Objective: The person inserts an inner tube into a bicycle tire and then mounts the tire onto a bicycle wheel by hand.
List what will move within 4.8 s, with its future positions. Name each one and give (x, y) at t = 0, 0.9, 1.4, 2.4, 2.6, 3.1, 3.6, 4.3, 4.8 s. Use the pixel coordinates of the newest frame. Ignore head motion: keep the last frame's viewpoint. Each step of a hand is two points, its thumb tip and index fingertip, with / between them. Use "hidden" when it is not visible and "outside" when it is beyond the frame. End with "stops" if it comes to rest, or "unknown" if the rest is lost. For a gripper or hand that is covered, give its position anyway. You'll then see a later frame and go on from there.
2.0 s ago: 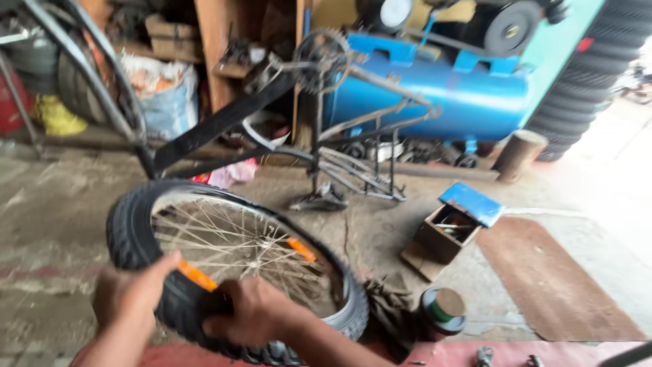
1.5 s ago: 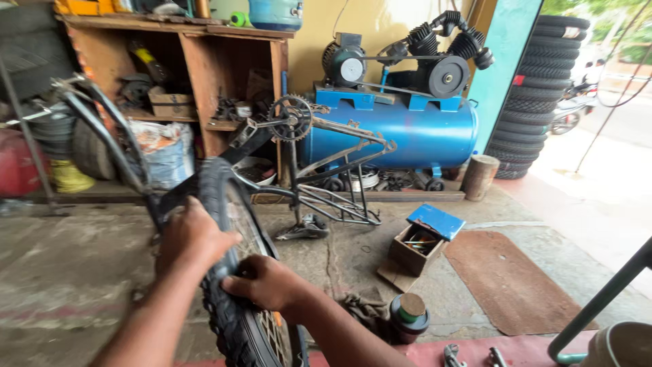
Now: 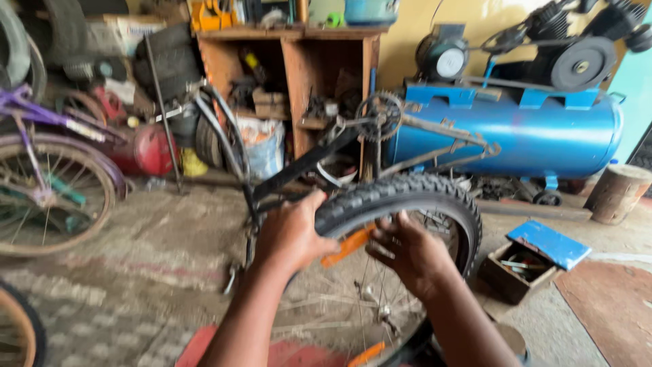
bicycle wheel with black knobby tire: (379, 294) (375, 308) (357, 315) (334, 334) (348, 343) (348, 336) (356, 336) (347, 342) (349, 355)
left hand: (336, 249)/(323, 207) (363, 266)/(334, 214) (415, 245)/(403, 180) (394, 260)/(380, 182) (322, 269)/(286, 216) (323, 257)/(287, 227) (334, 254)/(305, 217) (299, 277)/(271, 226) (347, 283)/(338, 227)
right hand: (403, 212)/(390, 217) (388, 214)/(382, 226) (347, 231)/(346, 228) (255, 277)/(270, 269) (291, 267)/(289, 258) (443, 230)/(422, 231) (445, 239)/(434, 235) (421, 263)/(433, 212) (421, 286)/(426, 246)

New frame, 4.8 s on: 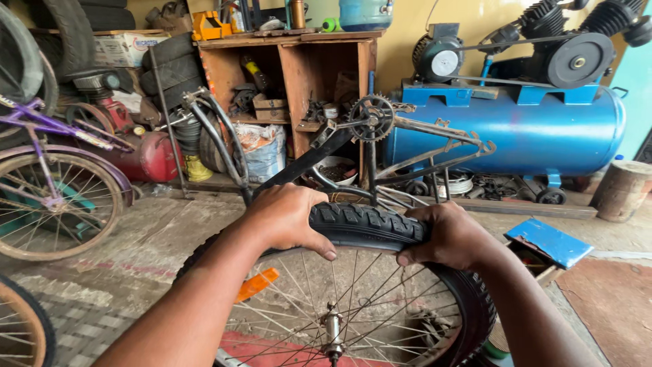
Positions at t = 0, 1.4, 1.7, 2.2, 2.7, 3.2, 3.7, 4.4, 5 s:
bicycle wheel with black knobby tire: (332, 321) (310, 308) (314, 308) (312, 317) (310, 319) (308, 339) (297, 329) (318, 313) (323, 324)
left hand: (329, 260)/(324, 214) (308, 234)/(295, 206) (316, 238)/(303, 205) (305, 252)/(299, 216) (300, 259)/(307, 215) (318, 283)/(329, 218) (326, 259)/(329, 215) (287, 250)/(294, 197) (301, 250)/(308, 204)
right hand: (395, 264)/(402, 231) (365, 226)/(362, 242) (379, 210)/(362, 212) (373, 209)/(358, 219) (361, 242)/(388, 193) (369, 287)/(369, 242) (400, 283)/(425, 223) (359, 230)/(369, 231) (346, 226)/(335, 225)

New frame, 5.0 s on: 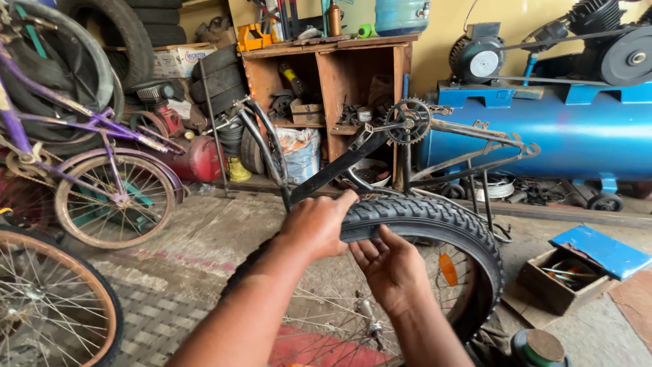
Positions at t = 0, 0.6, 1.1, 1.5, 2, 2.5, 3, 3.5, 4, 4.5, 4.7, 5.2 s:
bicycle wheel with black knobby tire: (365, 311) (372, 318) (371, 320) (372, 331) (357, 320) (352, 334) (348, 322) (362, 316) (376, 305) (382, 309) (388, 312) (402, 315)
left hand: (344, 243)/(351, 203) (347, 265)/(362, 209) (353, 273)/(359, 210) (343, 282)/(350, 225) (327, 259)/(322, 207) (339, 277)/(348, 214) (345, 258)/(340, 207) (324, 258)/(305, 222) (347, 264)/(325, 221) (343, 264)/(332, 211) (342, 260)/(342, 216) (386, 251)/(373, 202)
right hand: (386, 223)/(375, 222) (380, 258)/(406, 196) (395, 250)/(404, 199) (403, 272)/(407, 223) (442, 257)/(466, 224) (399, 260)/(398, 209) (420, 260)/(480, 208) (451, 236)/(441, 227) (391, 229)/(376, 223) (380, 234)/(377, 221) (385, 230)/(383, 230) (383, 233)/(386, 232)

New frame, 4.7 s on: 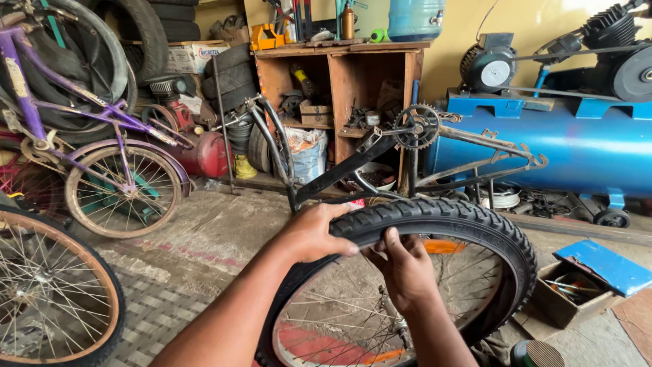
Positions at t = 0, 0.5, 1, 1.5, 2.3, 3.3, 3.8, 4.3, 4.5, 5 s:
bicycle wheel with black knobby tire: (392, 306) (406, 309) (370, 304) (370, 310) (372, 314) (398, 300) (403, 300) (407, 303) (408, 303) (408, 309)
left hand: (351, 254)/(352, 213) (393, 247)/(383, 201) (381, 230)/(397, 196) (376, 243)/(385, 205) (393, 245)/(396, 207) (337, 245)/(338, 211) (345, 249)/(343, 212) (349, 255)/(355, 214) (351, 256)/(357, 211) (362, 271)/(358, 210)
right hand: (393, 228)/(391, 228) (390, 231)/(393, 231) (419, 243)/(411, 238) (448, 226)/(434, 216) (424, 225)/(417, 247) (406, 239)/(401, 242) (408, 239)/(398, 240) (412, 239)/(404, 228) (404, 229)/(394, 220) (403, 229)/(396, 237)

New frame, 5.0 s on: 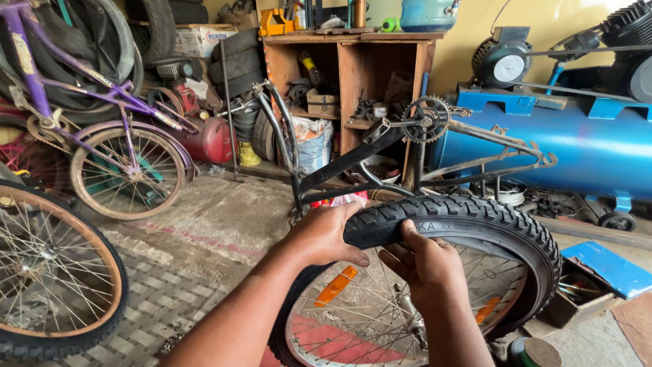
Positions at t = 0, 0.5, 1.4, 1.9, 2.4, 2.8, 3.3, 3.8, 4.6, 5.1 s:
bicycle wheel with black knobby tire: (410, 304) (401, 291) (362, 271) (368, 276) (368, 280) (367, 289) (364, 286) (362, 286) (356, 289) (363, 287)
left hand: (365, 263)/(363, 202) (362, 251)/(363, 208) (357, 232)/(344, 195) (351, 244)/(348, 198) (338, 239)/(346, 196) (330, 239)/(337, 203) (330, 243)/(337, 199) (337, 243)/(337, 200) (329, 254)/(326, 204) (356, 244)/(358, 198)
right hand: (408, 223)/(401, 231) (391, 230)/(387, 234) (359, 251)/(354, 246) (384, 231)/(378, 230) (393, 221)/(385, 212) (439, 229)/(422, 222) (418, 231)/(406, 225) (396, 222)/(392, 221) (375, 228)/(371, 227) (368, 223)/(374, 220)

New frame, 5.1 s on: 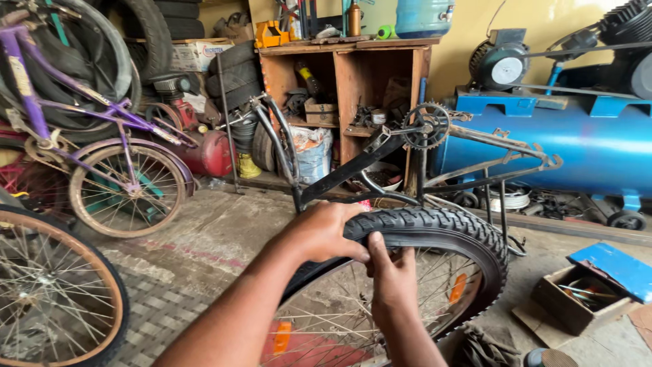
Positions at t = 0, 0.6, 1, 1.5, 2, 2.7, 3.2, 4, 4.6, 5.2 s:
bicycle wheel with black knobby tire: (373, 304) (368, 310) (379, 297) (385, 300) (388, 310) (389, 303) (406, 304) (398, 298) (428, 297) (427, 284)
left hand: (364, 259)/(364, 211) (340, 260)/(326, 233) (341, 252)/(336, 208) (335, 263)/(336, 211) (329, 263)/(330, 216) (347, 272)/(360, 210) (361, 262)/(343, 214) (371, 274)/(363, 221) (450, 245)/(425, 208) (448, 230)/(426, 201)
right hand: (375, 236)/(381, 231) (438, 228)/(417, 226) (371, 242)/(365, 241) (389, 238)/(376, 231) (382, 234)/(367, 241) (379, 241)/(381, 240) (398, 232)/(404, 231) (382, 237)/(380, 229) outside outside

